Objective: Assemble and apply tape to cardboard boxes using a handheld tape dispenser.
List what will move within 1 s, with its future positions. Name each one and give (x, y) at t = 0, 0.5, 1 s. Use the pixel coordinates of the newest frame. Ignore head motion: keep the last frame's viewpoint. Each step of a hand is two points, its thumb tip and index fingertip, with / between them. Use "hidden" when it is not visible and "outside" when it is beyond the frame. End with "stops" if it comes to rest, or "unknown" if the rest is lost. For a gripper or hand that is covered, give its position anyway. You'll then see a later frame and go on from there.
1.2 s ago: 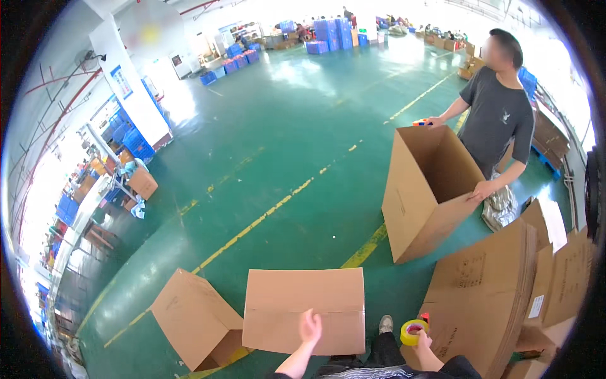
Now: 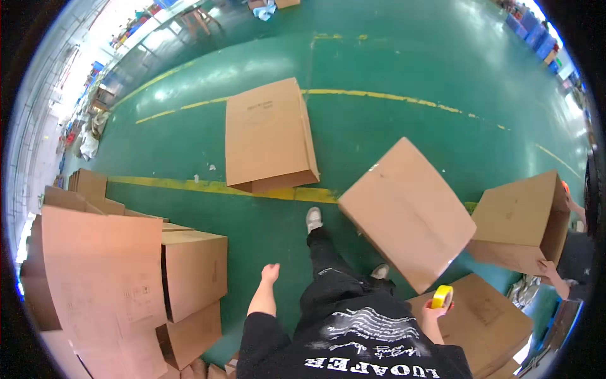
yellow tape roll dispenser: (441, 298) (410, 321) (393, 322)
open cardboard box: (270, 136) (270, 136) (283, 128)
left hand: (279, 262)/(276, 266) (297, 180)/(295, 189) (260, 158)/(253, 152)
right hand: (452, 301)/(449, 297) (419, 317)/(426, 315) (395, 326)/(390, 330)

